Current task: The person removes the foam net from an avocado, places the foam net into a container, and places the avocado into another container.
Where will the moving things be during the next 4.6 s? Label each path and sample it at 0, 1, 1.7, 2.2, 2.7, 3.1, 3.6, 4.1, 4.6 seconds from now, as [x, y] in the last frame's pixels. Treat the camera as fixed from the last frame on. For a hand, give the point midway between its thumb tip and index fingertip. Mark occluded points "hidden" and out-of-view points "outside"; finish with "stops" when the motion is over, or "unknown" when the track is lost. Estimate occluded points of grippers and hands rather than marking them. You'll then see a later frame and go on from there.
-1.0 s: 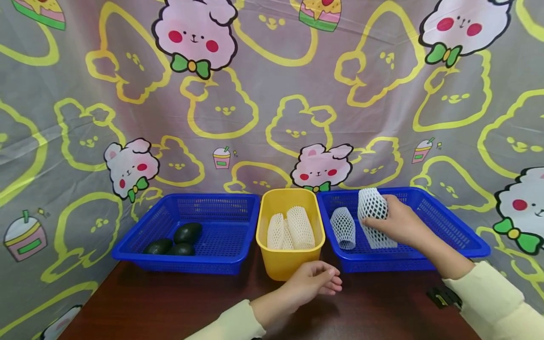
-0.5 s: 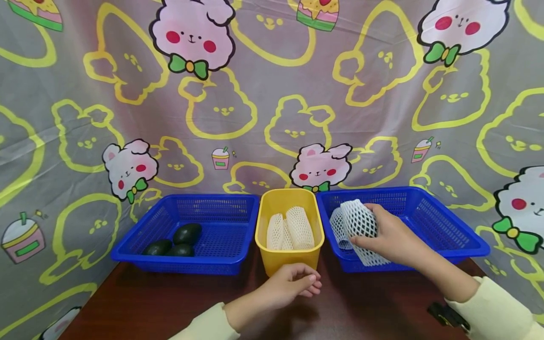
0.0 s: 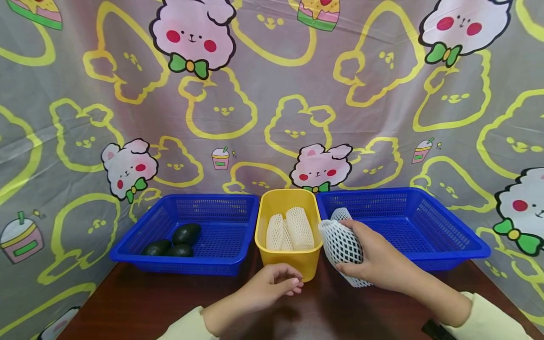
dark green avocado: [343, 247] [310, 287] [292, 305] [288, 309] [286, 310] [288, 308] stops
white foam net: [343, 251] [307, 287] [290, 305] [286, 309] [285, 310] [286, 308] [292, 307] stops
left hand: [300, 281] [276, 290] [264, 296] [263, 301] [265, 306] [267, 305] [269, 306] [273, 300] [279, 300]
right hand: [336, 245] [304, 289] [290, 308] [286, 311] [284, 310] [285, 308] [296, 306] stops

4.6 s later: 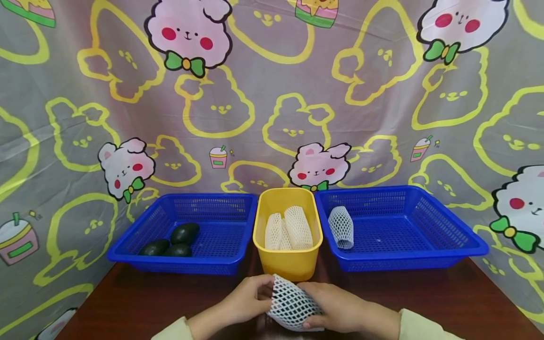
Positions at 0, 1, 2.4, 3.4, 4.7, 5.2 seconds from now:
dark green avocado: [291, 306] [287, 306] [267, 302] [265, 303] [258, 299] [250, 299]
white foam net: [294, 305] [295, 306] [297, 304] [296, 306] [306, 294] [309, 276]
left hand: [277, 300] [284, 307] [271, 304] [268, 307] [256, 303] [249, 302]
right hand: [295, 309] [297, 309] [306, 304] [297, 307] [312, 294] [314, 274]

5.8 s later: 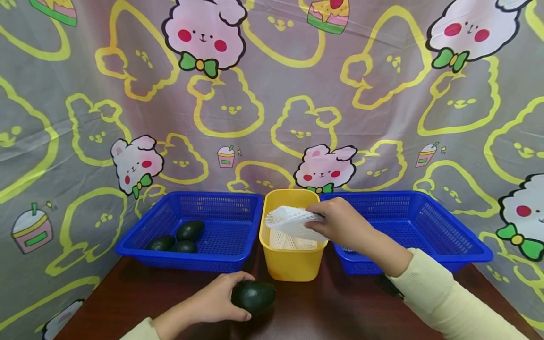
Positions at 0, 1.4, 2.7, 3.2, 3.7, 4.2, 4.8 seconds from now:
dark green avocado: [253, 297] [252, 297] [248, 293] [240, 284] [223, 259] [209, 234] [205, 223]
white foam net: [294, 223] [283, 241] [283, 242] [293, 244] stops
left hand: [253, 300] [251, 301] [247, 298] [239, 288] [222, 261] [210, 237] [206, 223]
right hand: [308, 228] [293, 245] [296, 246] [294, 239] [274, 235] [248, 252] [236, 279]

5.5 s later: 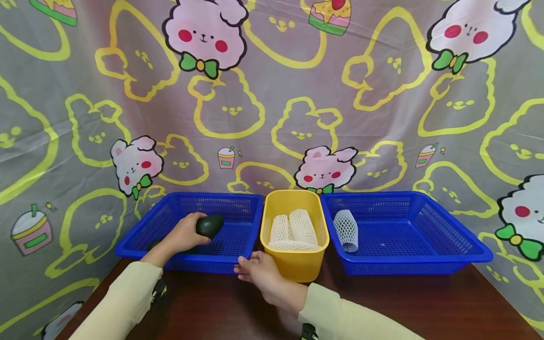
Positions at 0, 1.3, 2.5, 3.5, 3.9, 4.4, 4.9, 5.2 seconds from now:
dark green avocado: [209, 226] [216, 233] stops
left hand: [207, 228] [212, 236] [210, 237] [211, 228] [212, 226] [225, 225] [255, 237] [282, 244]
right hand: [240, 259] [239, 259] [239, 258] [246, 270] [254, 271] [275, 256] [307, 235] [325, 223]

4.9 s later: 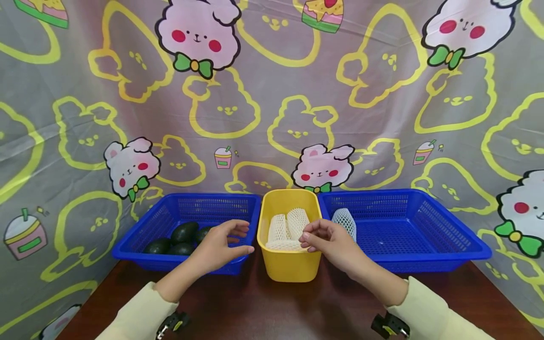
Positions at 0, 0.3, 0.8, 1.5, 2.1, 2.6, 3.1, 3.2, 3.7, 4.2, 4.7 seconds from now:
left hand: [251, 237] [278, 244] [329, 274] [342, 261] [346, 254] [345, 254] [348, 256] stops
right hand: [303, 235] [321, 223] [340, 210] [346, 209] [349, 215] [348, 220] [344, 223] stops

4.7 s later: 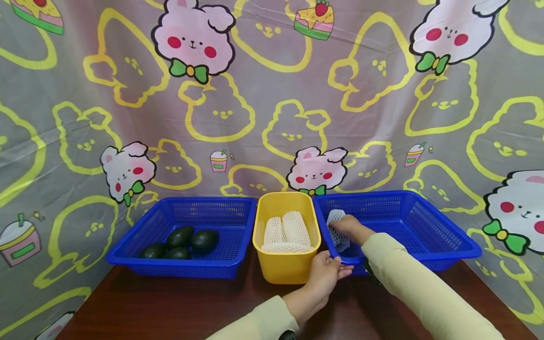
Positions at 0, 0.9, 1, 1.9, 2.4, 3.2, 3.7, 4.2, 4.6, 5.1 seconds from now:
avocado in white foam net: [338, 230] [346, 213] [346, 212] [344, 214] [334, 226] [307, 266] [295, 287] [286, 299] [283, 303] [282, 302]
left hand: [342, 257] [341, 261] [339, 263] [317, 271] [301, 270] [272, 271] [265, 278] [258, 290] [258, 298] [258, 299]
right hand: [338, 226] [346, 212] [346, 211] [344, 210] [334, 220] [307, 267] [295, 289] [289, 301] stops

